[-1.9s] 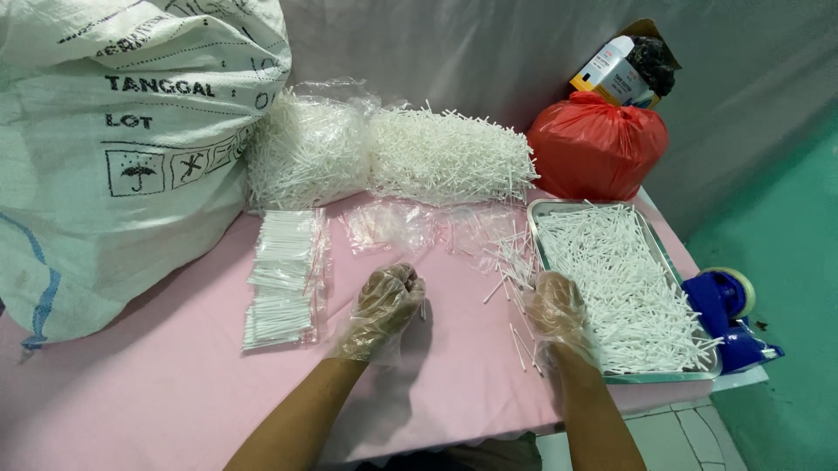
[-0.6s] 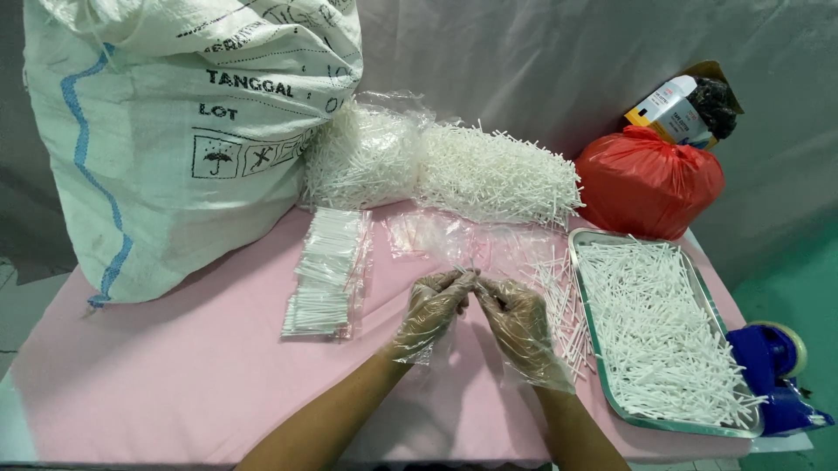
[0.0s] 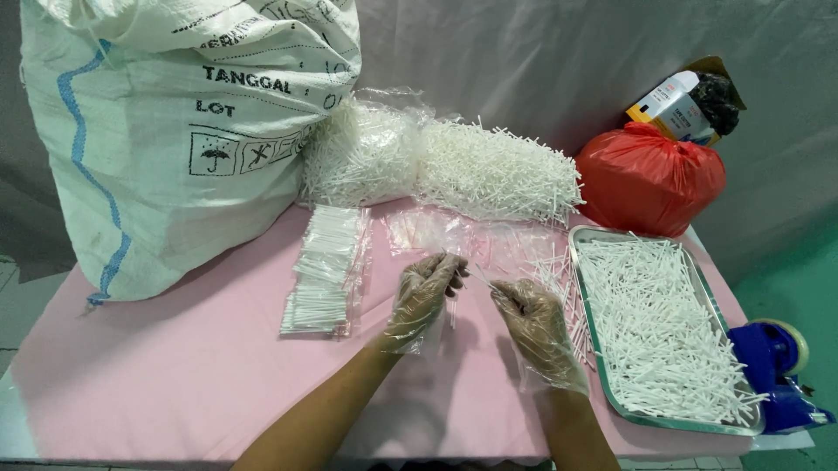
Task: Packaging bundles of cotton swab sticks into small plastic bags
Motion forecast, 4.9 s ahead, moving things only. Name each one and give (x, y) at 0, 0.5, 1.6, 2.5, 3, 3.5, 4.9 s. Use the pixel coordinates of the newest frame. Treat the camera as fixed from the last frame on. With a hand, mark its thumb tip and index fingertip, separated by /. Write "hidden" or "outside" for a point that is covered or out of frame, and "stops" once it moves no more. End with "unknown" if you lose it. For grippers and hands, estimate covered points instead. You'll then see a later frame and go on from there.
small bundle of white cotton swabs: (486, 281) (485, 304) (475, 293) (477, 285) (474, 287) (479, 280) (490, 291)
left hand: (461, 255)/(469, 266) (461, 305)/(482, 325) (476, 297)/(474, 287) (481, 286)/(479, 284) (486, 281)/(482, 287) (489, 272)/(480, 269) (496, 288)/(490, 289)
right hand: (495, 294)/(494, 286) (498, 303)/(493, 283) (498, 314)/(494, 310) (483, 298)/(477, 305) (514, 287)/(515, 283) (495, 283)/(501, 284) (497, 286)/(495, 288)

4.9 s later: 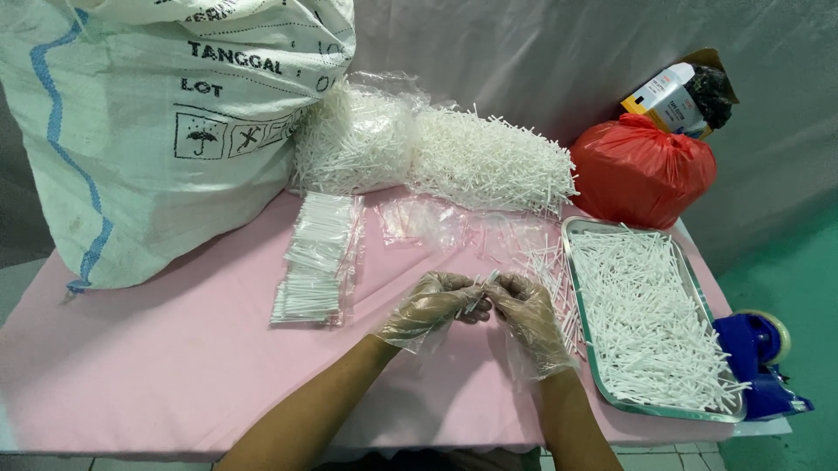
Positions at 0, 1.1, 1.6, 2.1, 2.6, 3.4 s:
small bundle of white cotton swabs: (482, 290) (468, 278) (465, 275) (461, 269) (470, 274) (466, 277)
left hand: (487, 287)/(481, 288) (472, 273)/(477, 284) (468, 267)/(472, 276) (467, 267)/(467, 275) (481, 277)/(473, 277) (462, 270)/(460, 285)
right hand: (489, 286)/(487, 287) (523, 284)/(529, 289) (480, 267)/(483, 273) (471, 274)/(471, 270) (466, 270)/(466, 272) (465, 273)/(466, 280)

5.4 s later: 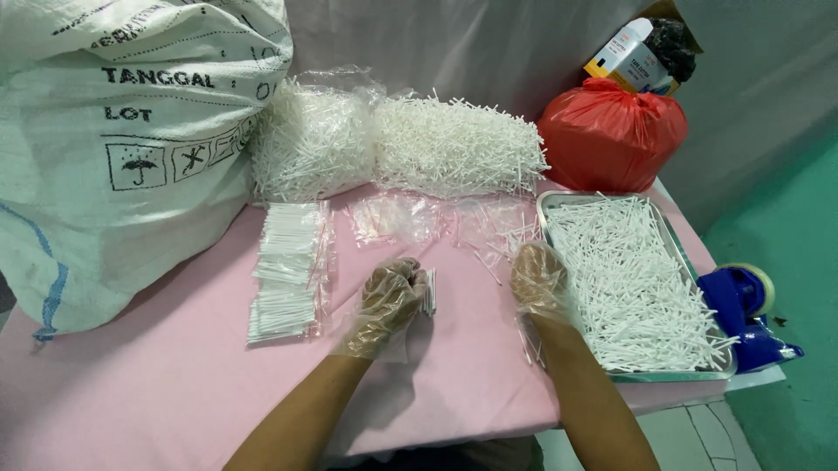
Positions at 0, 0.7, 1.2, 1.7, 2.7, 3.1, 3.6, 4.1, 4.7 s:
small bundle of white cotton swabs: hidden (498, 260) (451, 274) (452, 279) (442, 286) (443, 286) (429, 276) (430, 276) (439, 286)
left hand: (432, 282)/(426, 278) (430, 270)/(423, 260) (435, 266)/(443, 240) (440, 284)/(439, 279) (454, 279)/(451, 283) (445, 285)/(448, 290) (441, 266)/(444, 278) (434, 268)/(442, 272) (447, 276)/(448, 280)
right hand: (518, 243)/(530, 244) (495, 259)/(492, 263) (463, 282)/(467, 292) (462, 284)/(460, 288) (455, 270)/(452, 272) (442, 271)/(440, 276) (485, 253)/(480, 242) (495, 265)/(500, 269) (457, 283)/(456, 276)

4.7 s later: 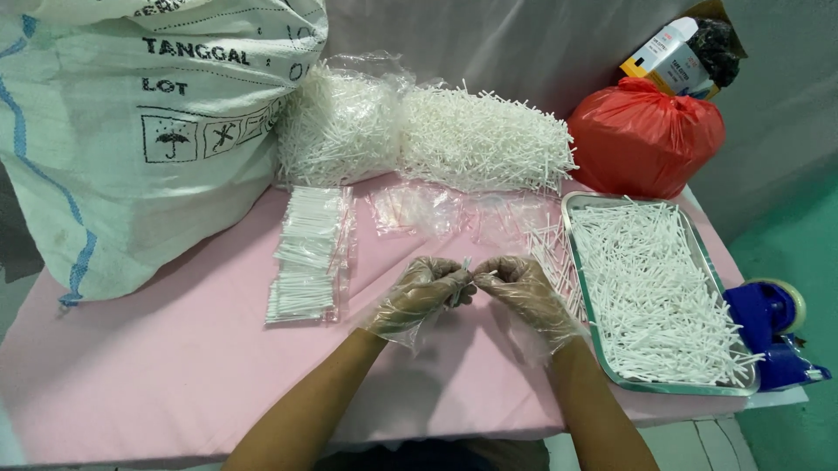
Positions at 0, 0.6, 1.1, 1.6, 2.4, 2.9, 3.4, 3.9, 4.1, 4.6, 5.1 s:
small bundle of white cotton swabs: (462, 280) (462, 285) (441, 256) (434, 251) (461, 279) (462, 276) (452, 262) (457, 266) (460, 267) stops
left hand: (473, 271)/(472, 275) (475, 274)/(475, 275) (444, 247)/(451, 249) (442, 238)/(446, 242) (461, 268)/(463, 266) (475, 266)/(478, 272) (456, 247)/(463, 255) (459, 259)/(460, 254) (466, 263)/(464, 260) stops
right hand: (481, 279)/(479, 272) (475, 262)/(467, 248) (537, 283)/(539, 264) (523, 261)/(526, 261) (491, 272)/(498, 239) (491, 270)/(490, 252) (489, 263)/(487, 264) (461, 276)/(462, 276) (454, 277)/(451, 274) (462, 277)/(456, 278) (467, 279)/(464, 282)

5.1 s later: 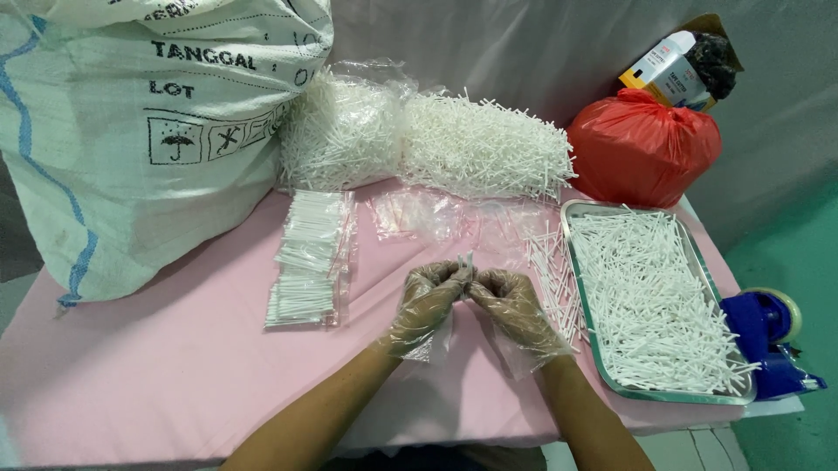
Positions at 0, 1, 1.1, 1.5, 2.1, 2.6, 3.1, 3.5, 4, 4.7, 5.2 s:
small bundle of white cotton swabs: (466, 273) (465, 274) (462, 273) (460, 269) (460, 271) (450, 268) (457, 270) (463, 274) (466, 274) (467, 278) (457, 293)
left hand: (468, 271)/(467, 269) (478, 275)/(475, 271) (471, 275)/(469, 272) (476, 265)/(479, 265) (474, 266)/(478, 266) (455, 258)/(458, 258) (470, 262)/(468, 260) (475, 272)/(471, 270) (470, 277)/(474, 280) (465, 276)/(459, 275) (447, 276)/(439, 280)
right hand: (468, 285)/(465, 289) (457, 296)/(456, 292) (470, 291)/(466, 287) (537, 265)/(552, 261) (543, 260)/(545, 254) (499, 268)/(499, 258) (458, 289)/(455, 282) (464, 289)/(460, 292) (465, 286)/(464, 290) (478, 264)/(478, 276) (465, 282)/(462, 293)

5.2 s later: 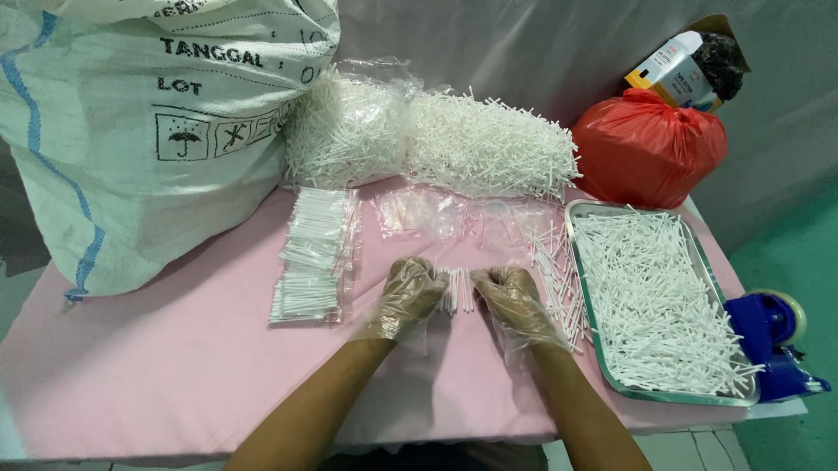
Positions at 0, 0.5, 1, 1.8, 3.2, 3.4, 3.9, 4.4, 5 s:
small bundle of white cotton swabs: hidden hidden hidden (556, 312) (485, 287) stops
left hand: (449, 273)/(441, 276) (449, 278)/(436, 284) (455, 269)/(448, 266) (464, 277)/(459, 275) (493, 280)/(490, 284) (486, 283)/(482, 288) (479, 285)/(478, 287) (489, 280)/(487, 288) (483, 277)/(489, 289)
right hand: (467, 278)/(463, 289) (479, 278)/(472, 280) (547, 325)/(555, 348) (528, 316)/(530, 316) (492, 275)/(491, 281) (492, 280)/(495, 289) (483, 275)/(480, 277) (493, 277)/(494, 280) (496, 272)/(497, 280)

